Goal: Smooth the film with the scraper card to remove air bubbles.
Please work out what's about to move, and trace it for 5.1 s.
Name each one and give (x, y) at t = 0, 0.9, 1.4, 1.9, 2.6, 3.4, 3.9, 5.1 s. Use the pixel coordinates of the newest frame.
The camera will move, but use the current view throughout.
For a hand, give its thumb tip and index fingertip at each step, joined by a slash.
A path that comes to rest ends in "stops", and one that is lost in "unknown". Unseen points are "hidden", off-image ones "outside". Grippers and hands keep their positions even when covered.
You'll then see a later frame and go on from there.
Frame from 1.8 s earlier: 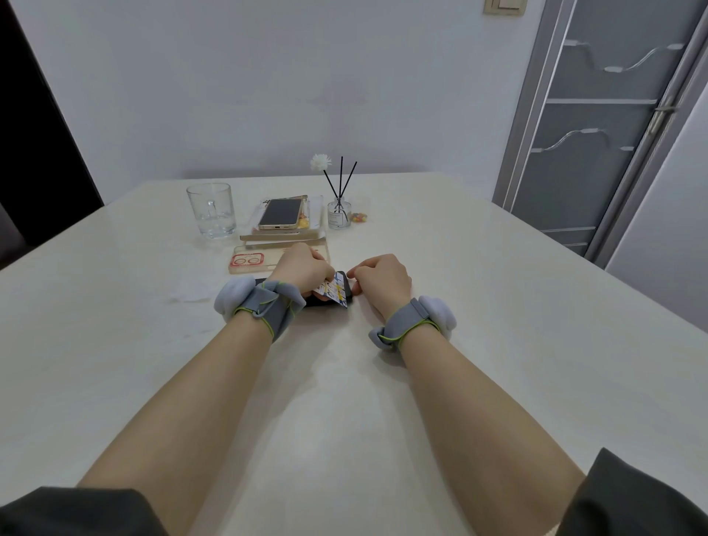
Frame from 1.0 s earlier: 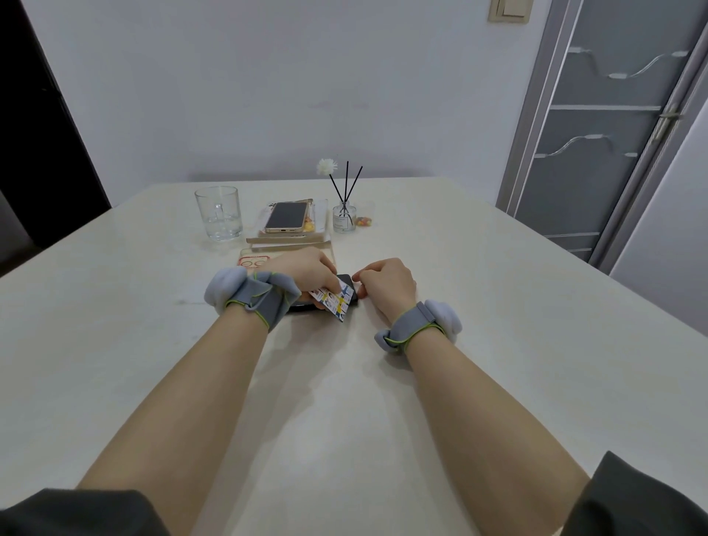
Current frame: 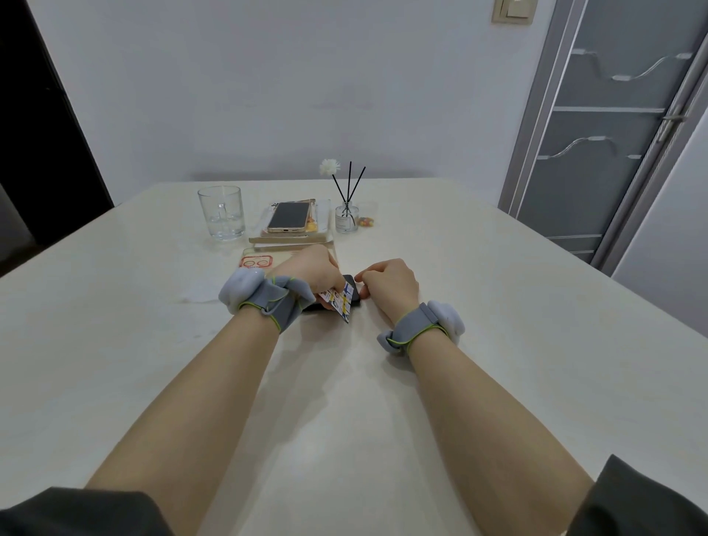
small patterned scraper card: (337, 298) (319, 293) (334, 292) (333, 292) (333, 292) (338, 291) (343, 291) (338, 289)
left hand: (338, 284)/(333, 278) (314, 277)/(311, 273) (326, 279)/(326, 266) (326, 276)/(325, 266) (325, 276)/(323, 269) (333, 273)/(332, 269) stops

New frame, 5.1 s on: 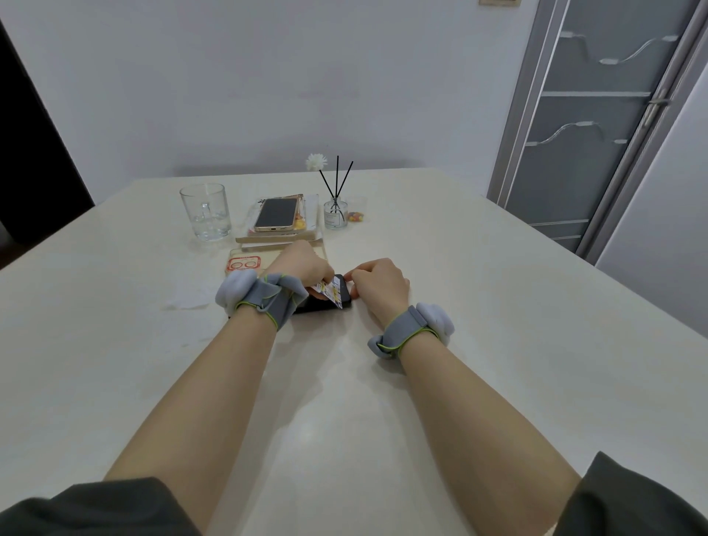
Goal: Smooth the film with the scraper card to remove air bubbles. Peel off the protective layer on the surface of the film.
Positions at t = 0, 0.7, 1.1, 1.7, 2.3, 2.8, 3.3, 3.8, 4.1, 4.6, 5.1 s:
small patterned scraper card: (329, 291) (327, 238) (355, 239) (344, 259) (346, 266) (349, 263) (342, 274) stops
left hand: (325, 275)/(322, 271) (317, 206)/(324, 218) (328, 265)/(315, 231) (337, 286)/(317, 267) (345, 297)/(319, 272) (342, 305)/(319, 268) (341, 304)/(319, 258) (341, 303)/(317, 254) stops
right hand: (360, 281)/(344, 282) (314, 251)/(321, 241) (366, 245)/(366, 256) (367, 251)/(336, 252) (359, 255)/(338, 263) (367, 257)/(346, 262) (354, 267)/(337, 273) stops

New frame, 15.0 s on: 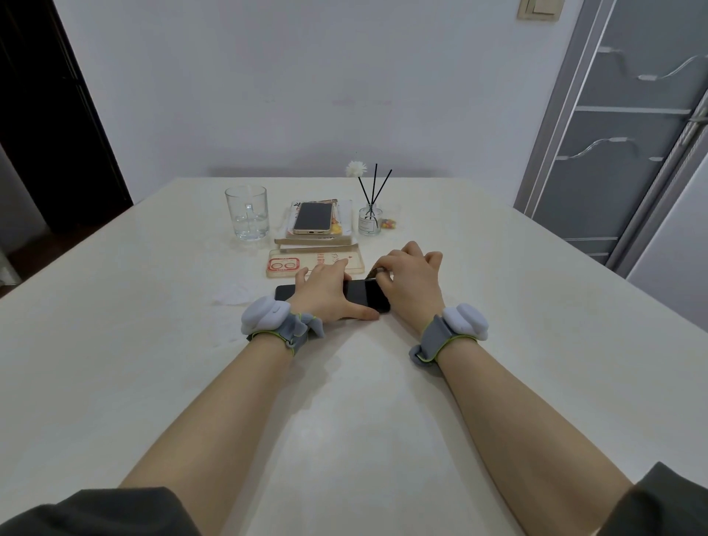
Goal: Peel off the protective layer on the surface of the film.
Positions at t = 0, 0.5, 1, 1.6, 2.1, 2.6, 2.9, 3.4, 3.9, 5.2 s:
small patterned scraper card: (383, 275) (381, 274) (381, 274) (382, 273) (389, 246) (396, 278) (395, 283) (394, 282) (395, 282) (389, 283)
right hand: (385, 267)/(374, 274) (392, 266)/(381, 277) (392, 266)/(380, 278) (390, 268)/(377, 278) (405, 246)/(392, 232) (403, 262)/(396, 255) (402, 268)/(392, 265) (400, 266)/(390, 255) (403, 265)/(394, 256) (397, 267)/(388, 260)

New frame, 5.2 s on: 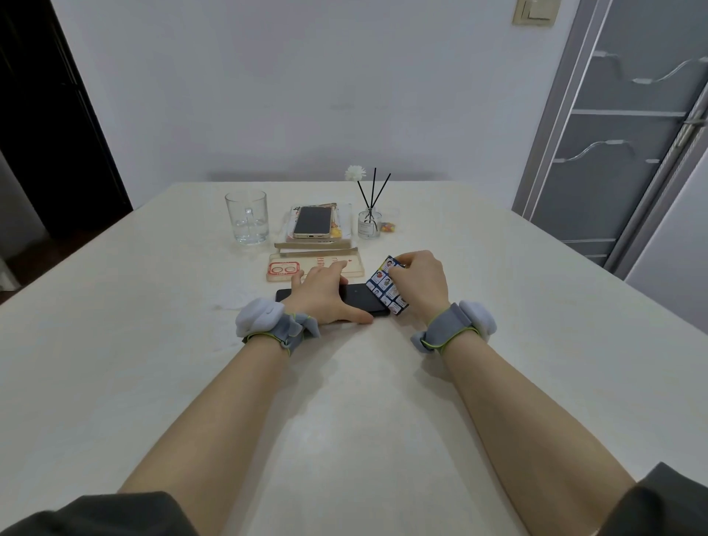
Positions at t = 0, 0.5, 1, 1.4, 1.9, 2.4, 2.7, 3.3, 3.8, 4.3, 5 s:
small patterned scraper card: (389, 286) (396, 280) (380, 287) (377, 286) (363, 293) (370, 289) (362, 293) (360, 291) (356, 292) (347, 296) (347, 295)
left hand: (373, 312)/(347, 258) (363, 312)/(347, 257) (363, 312)/(346, 256) (359, 313)/(345, 256) (332, 316)/(325, 257) (322, 317)/(312, 258) (322, 317)/(313, 257) (323, 317)/(312, 257) (324, 318)/(311, 257) (323, 318)/(310, 257) (310, 322)/(309, 259)
right hand: (397, 270)/(388, 264) (403, 264)/(398, 259) (387, 271)/(378, 263) (382, 271)/(374, 264) (364, 275)/(357, 267) (374, 273)/(366, 268) (364, 275)/(357, 265) (362, 272)/(357, 262) (356, 273)/(349, 264) (346, 278)/(341, 267) (341, 277)/(335, 267)

